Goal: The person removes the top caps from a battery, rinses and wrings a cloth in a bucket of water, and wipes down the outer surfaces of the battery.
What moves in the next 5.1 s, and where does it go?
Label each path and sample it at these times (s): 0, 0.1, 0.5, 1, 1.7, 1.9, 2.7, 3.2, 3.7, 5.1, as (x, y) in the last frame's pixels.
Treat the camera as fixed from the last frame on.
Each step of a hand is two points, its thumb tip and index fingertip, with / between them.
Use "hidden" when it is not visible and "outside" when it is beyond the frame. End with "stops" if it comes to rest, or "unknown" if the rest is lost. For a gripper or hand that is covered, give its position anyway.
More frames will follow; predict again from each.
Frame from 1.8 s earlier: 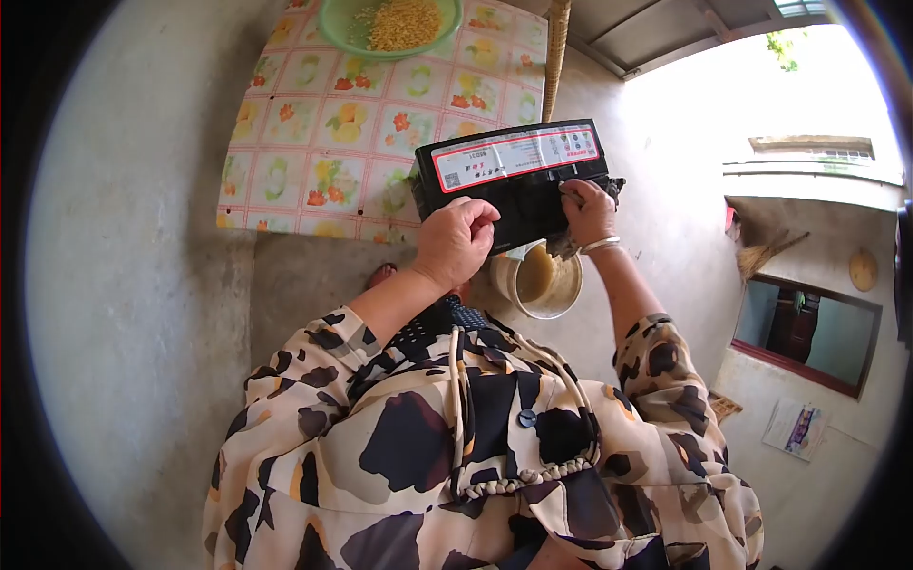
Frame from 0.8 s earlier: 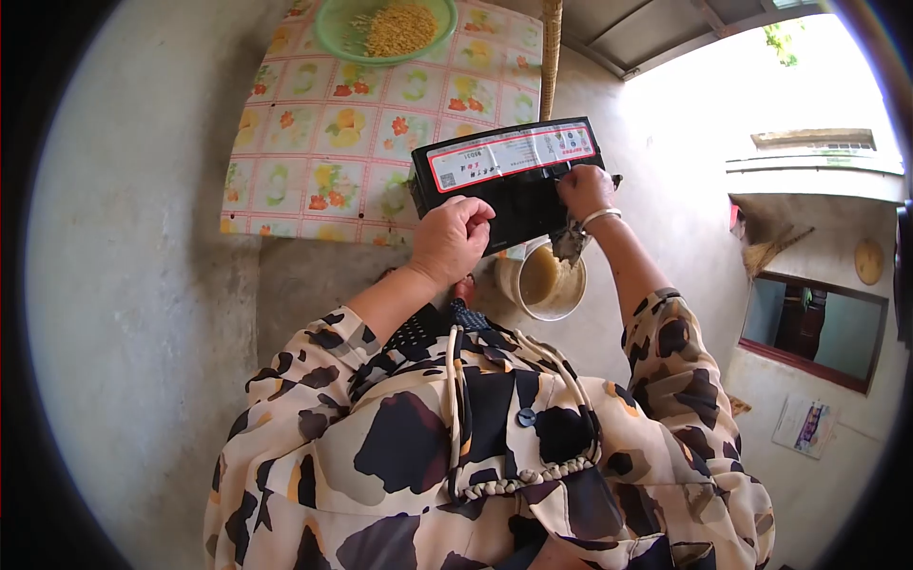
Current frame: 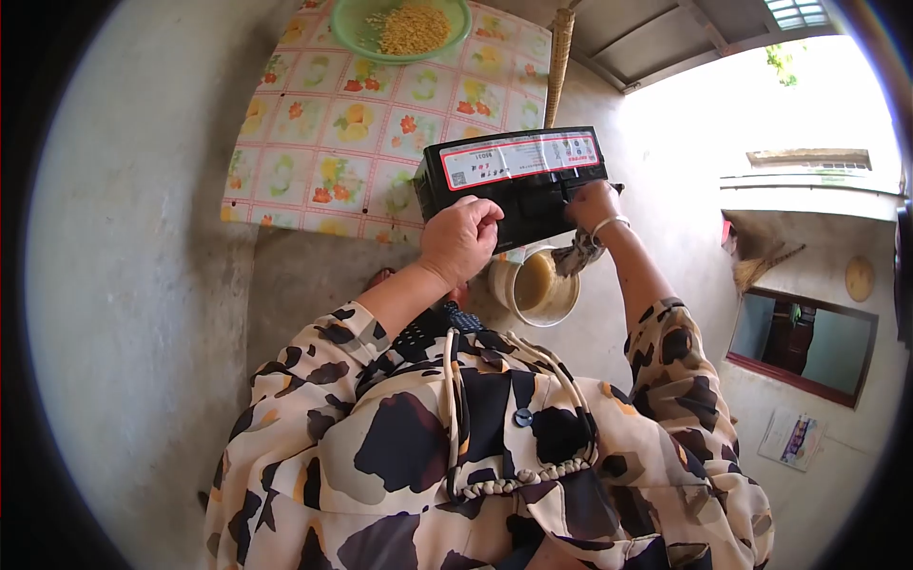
grey and blue patterned cloth: (576, 254) (572, 248) (571, 251) (564, 247) (544, 258) (555, 256) (555, 250) (548, 258) (551, 254) (537, 258)
left hand: (491, 226)/(495, 216) (491, 226)/(494, 218) (491, 224)/(496, 216) (540, 187)/(535, 172) stops
right hand: (573, 207)/(573, 206) (570, 198)/(572, 198) (574, 201)/(578, 198) (572, 201)/(575, 198) (555, 215)/(559, 213) (571, 216)/(574, 214) (569, 208)/(572, 209) (563, 215)/(566, 213) (553, 217)/(557, 215) (559, 212)/(562, 213)

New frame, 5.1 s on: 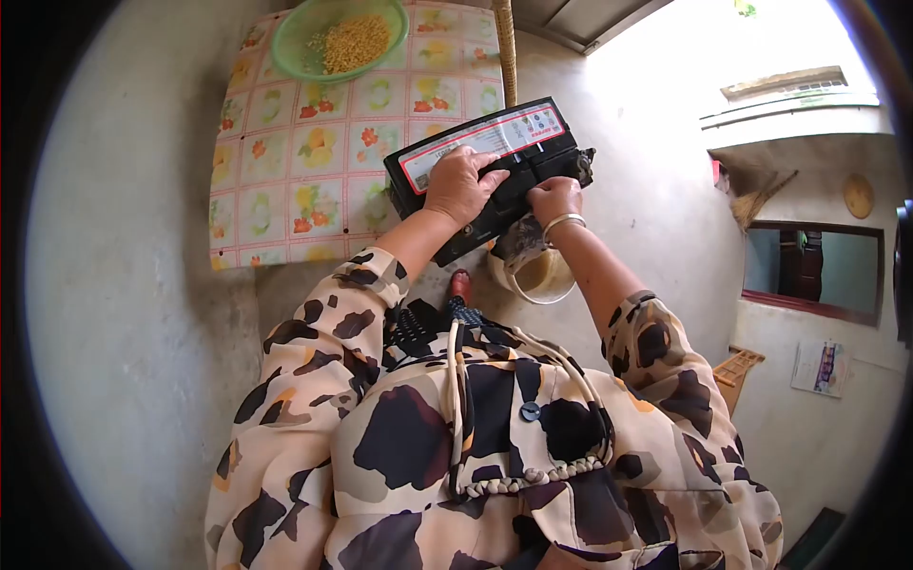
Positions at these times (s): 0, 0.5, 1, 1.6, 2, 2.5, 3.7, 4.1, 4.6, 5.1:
grey and blue patterned cloth: (519, 241) (519, 242) (524, 240) (520, 232) (508, 246) hidden hidden (536, 223) (549, 218) (583, 221)
left hand: (505, 172)/(494, 157) (505, 176)/(494, 161) (505, 178)/(493, 161) (506, 175)/(492, 158) (506, 175)/(492, 160) (508, 175)/(493, 159) (505, 174)/(492, 159) (507, 174)/(492, 159) (507, 175)/(495, 159) (518, 179)/(512, 162)
right hand: (531, 191)/(534, 191) (520, 198)/(523, 195) (523, 202)/(525, 196) (523, 212)/(519, 200) (508, 209)/(497, 205) (528, 211)/(521, 206) (529, 221)/(519, 217) (548, 217)/(519, 209) (566, 205)/(543, 199) (612, 211)/(600, 201)

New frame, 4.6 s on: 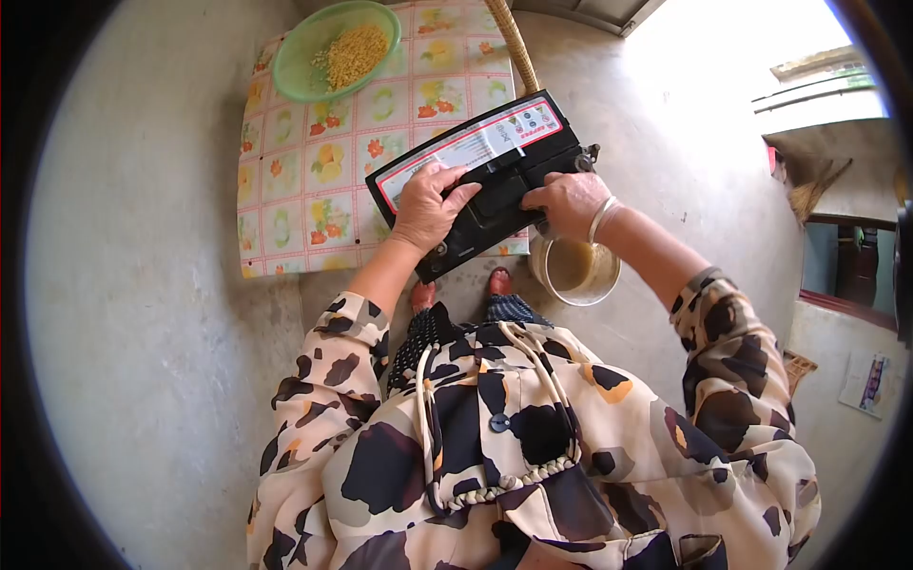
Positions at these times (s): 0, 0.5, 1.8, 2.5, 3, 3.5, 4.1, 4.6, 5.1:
grey and blue patterned cloth: (545, 227) (543, 235) (599, 283) (611, 263) (575, 263) stops
left hand: (478, 188)/(467, 170) (479, 195)/(470, 177) (504, 446)/(500, 444) (564, 456)/(560, 453) (550, 444)/(547, 440) (538, 446)/(534, 439) (538, 453)/(535, 446) (519, 450)/(516, 442) (503, 454)/(500, 444)
right hand: (556, 215)/(531, 208) (611, 220)/(596, 208) (663, 294)/(655, 268) (660, 287)/(652, 275) (718, 399)/(712, 398) (672, 455)/(668, 454) (720, 414)/(714, 413) (721, 408)/(716, 406) (724, 415)/(715, 414)

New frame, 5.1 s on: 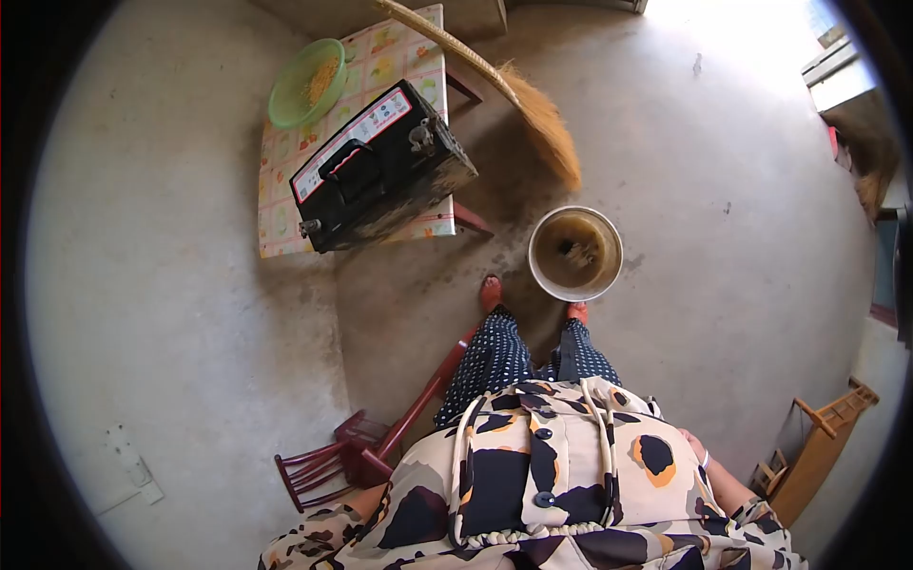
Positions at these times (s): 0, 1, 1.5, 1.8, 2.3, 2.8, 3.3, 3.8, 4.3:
left hand: (426, 431)/(429, 422) (422, 423)/(429, 413) (400, 442)/(411, 435) (417, 447)/(429, 440) (412, 468)/(422, 467) (424, 490)/(431, 488) (399, 444)/(400, 447) (456, 359)/(453, 358) (441, 394)/(434, 397)
right hand: (668, 451)/(653, 445) (645, 465)/(637, 454) (643, 446)/(641, 438) (648, 431)/(645, 424) (647, 444)/(635, 443) (652, 424)/(647, 426) (611, 455)/(611, 454) (560, 411)/(566, 403) (561, 416)/(563, 425)

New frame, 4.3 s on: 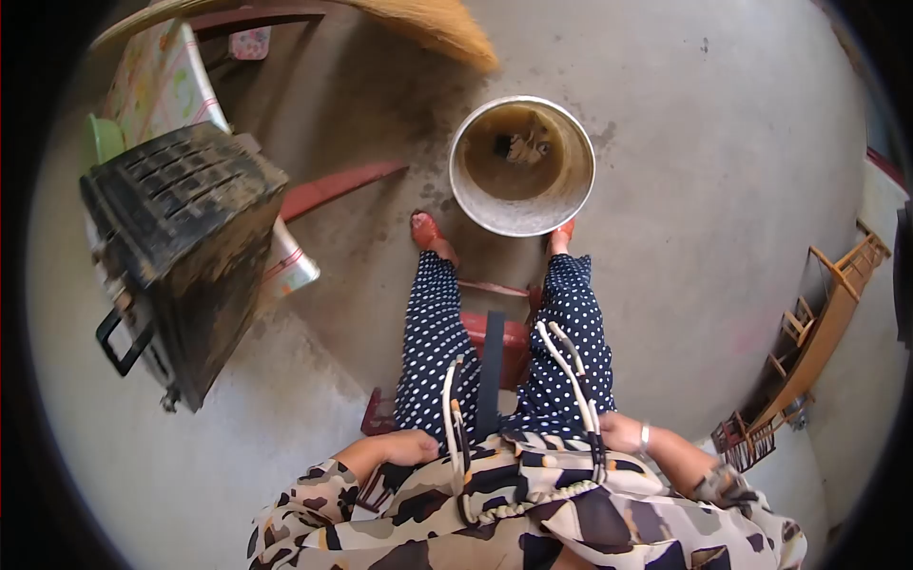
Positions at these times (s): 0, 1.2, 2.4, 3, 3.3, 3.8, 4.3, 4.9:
grey and blue patterned cloth: (525, 147) (524, 173) hidden (484, 166) (506, 174) (500, 176) (493, 178) (502, 156)
left hand: (432, 457)/(426, 459) (472, 210)/(479, 201) (485, 170)/(484, 165) (477, 147)/(487, 155) (491, 159)/(498, 162) (482, 162)/(481, 161) (477, 145)/(495, 152) (478, 151)/(480, 153)
right hand: (582, 434)/(587, 436) (517, 155)/(523, 151) (520, 189)/(515, 180) (467, 206)/(472, 207) (512, 138)/(513, 146) (520, 171)/(522, 167) (478, 213)/(480, 212) (526, 131)/(526, 141)

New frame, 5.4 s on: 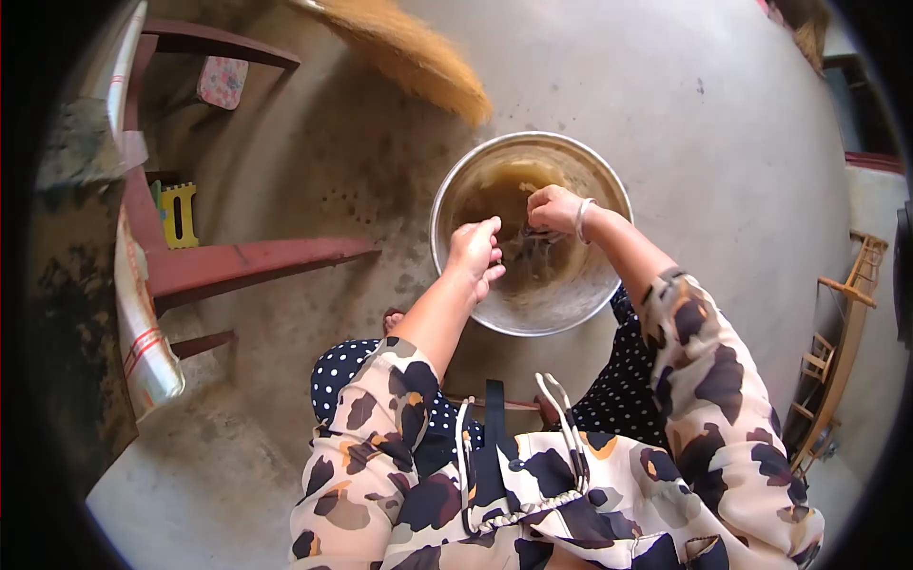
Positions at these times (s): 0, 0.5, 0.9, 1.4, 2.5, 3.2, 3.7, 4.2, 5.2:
grey and blue patterned cloth: (538, 245) (530, 233) (537, 240) hidden (466, 227) hidden hidden hidden hidden
left hand: (498, 216)/(492, 229) (513, 227)/(530, 222) (485, 205)/(539, 214) (492, 226)/(520, 223) (458, 233)/(450, 213) (480, 267)/(478, 265) (494, 264)/(486, 257) (496, 270)/(486, 261) (500, 276)/(490, 269)
right hand: (530, 229)/(533, 228) (556, 217)/(565, 208) (555, 206)/(521, 185) (482, 227)/(489, 236) (466, 241)/(451, 198) unknown

